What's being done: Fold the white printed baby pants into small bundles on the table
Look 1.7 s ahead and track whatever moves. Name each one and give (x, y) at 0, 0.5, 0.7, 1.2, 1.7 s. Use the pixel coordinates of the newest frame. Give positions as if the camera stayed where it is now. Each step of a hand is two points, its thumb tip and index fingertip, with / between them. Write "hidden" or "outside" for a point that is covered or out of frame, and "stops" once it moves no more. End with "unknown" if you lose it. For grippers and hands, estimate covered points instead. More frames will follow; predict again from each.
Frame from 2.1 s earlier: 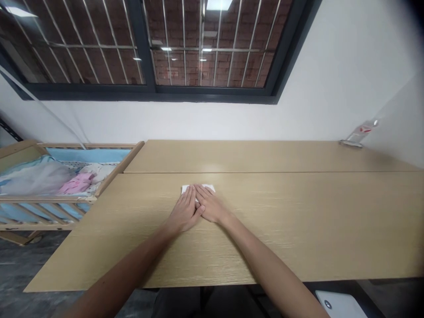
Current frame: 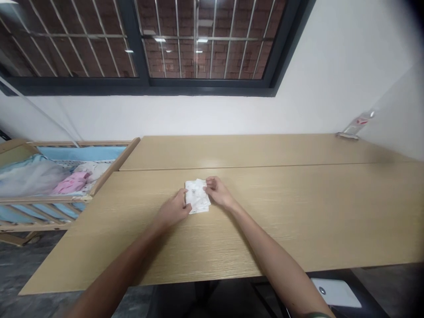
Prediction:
left hand: (187, 204)/(188, 191) (209, 229)/(211, 216) (211, 232)/(214, 223) (211, 231)/(209, 210) (199, 210)/(200, 201)
right hand: (204, 187)/(205, 179) (191, 202)/(180, 191) (185, 211)/(174, 206) (191, 195)/(184, 186) (203, 182)/(199, 172)

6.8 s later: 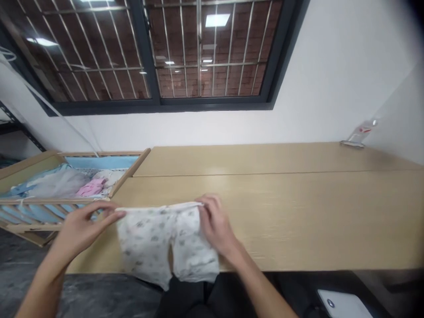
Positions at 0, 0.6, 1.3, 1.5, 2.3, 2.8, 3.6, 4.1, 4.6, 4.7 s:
white printed baby pants: (168, 238) (200, 225) (203, 213) stops
left hand: (121, 211)/(113, 210) (180, 190)/(178, 191) (183, 178)/(180, 176) (181, 178)/(179, 177) (181, 177)/(178, 176) (205, 190)/(201, 191) (243, 252)/(242, 249) (242, 251)/(241, 253) (240, 250)/(240, 259) (240, 250)/(240, 259)
right hand: (203, 207)/(195, 202) (220, 192)/(215, 190) (219, 178)/(215, 177) (219, 177)/(216, 177) (219, 177)/(216, 176) (218, 175)/(217, 175) stops

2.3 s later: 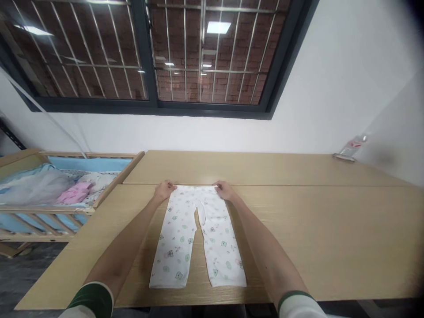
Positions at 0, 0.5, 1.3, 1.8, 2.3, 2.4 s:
left hand: (176, 186)/(173, 185) (203, 205)/(198, 205) (243, 282)/(242, 277) (242, 281)/(242, 282) (241, 280)/(241, 291) (241, 281)/(240, 291)

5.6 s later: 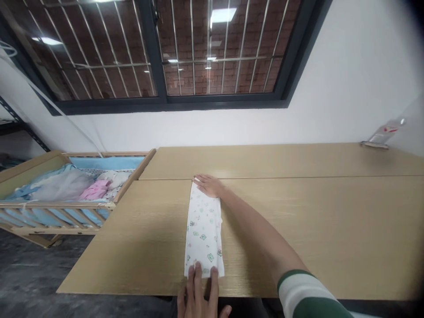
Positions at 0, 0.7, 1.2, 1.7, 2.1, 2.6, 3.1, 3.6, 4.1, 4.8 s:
white printed baby pants: (204, 226) (206, 226) (213, 247) (215, 231) (211, 215) (211, 213) (209, 212) (209, 216) (210, 216) (212, 205)
right hand: (198, 186)/(193, 179) (223, 284)/(215, 268) (237, 311)/(221, 301) (232, 227)/(230, 233) (218, 193)/(217, 193) (219, 192)/(217, 184) (196, 235)/(184, 222) (204, 209)/(198, 197) (217, 198)/(210, 188) (221, 221)/(214, 210)

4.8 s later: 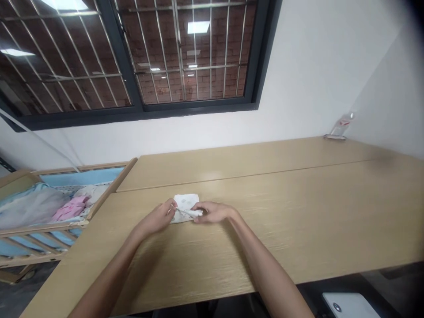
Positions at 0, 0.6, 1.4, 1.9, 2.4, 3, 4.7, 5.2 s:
left hand: (176, 207)/(177, 209) (175, 204)/(173, 199) (190, 211)/(186, 193) (186, 210)/(179, 194) (186, 215)/(183, 200) (176, 200)/(178, 202) (199, 245)/(205, 228) (198, 247)/(200, 231)
right hand: (194, 223)/(189, 213) (194, 198)/(195, 197) (183, 207)/(182, 194) (186, 207)/(194, 191) (190, 214)/(189, 194) (188, 197)/(191, 186) (180, 219)/(174, 216) (185, 206)/(178, 199)

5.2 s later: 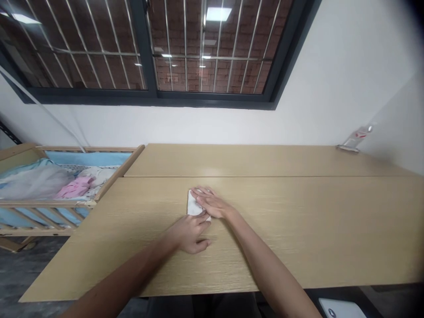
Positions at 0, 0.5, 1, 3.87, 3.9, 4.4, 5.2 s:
white printed baby pants: (197, 204) (201, 204) (200, 204) outside outside outside (176, 282)
left hand: (209, 242)/(211, 227) (198, 212)/(201, 208) (192, 204)/(186, 210) unknown
right hand: (197, 200)/(190, 192) (213, 186)/(218, 171) (209, 190)/(207, 186) outside outside outside (234, 230)/(223, 218)

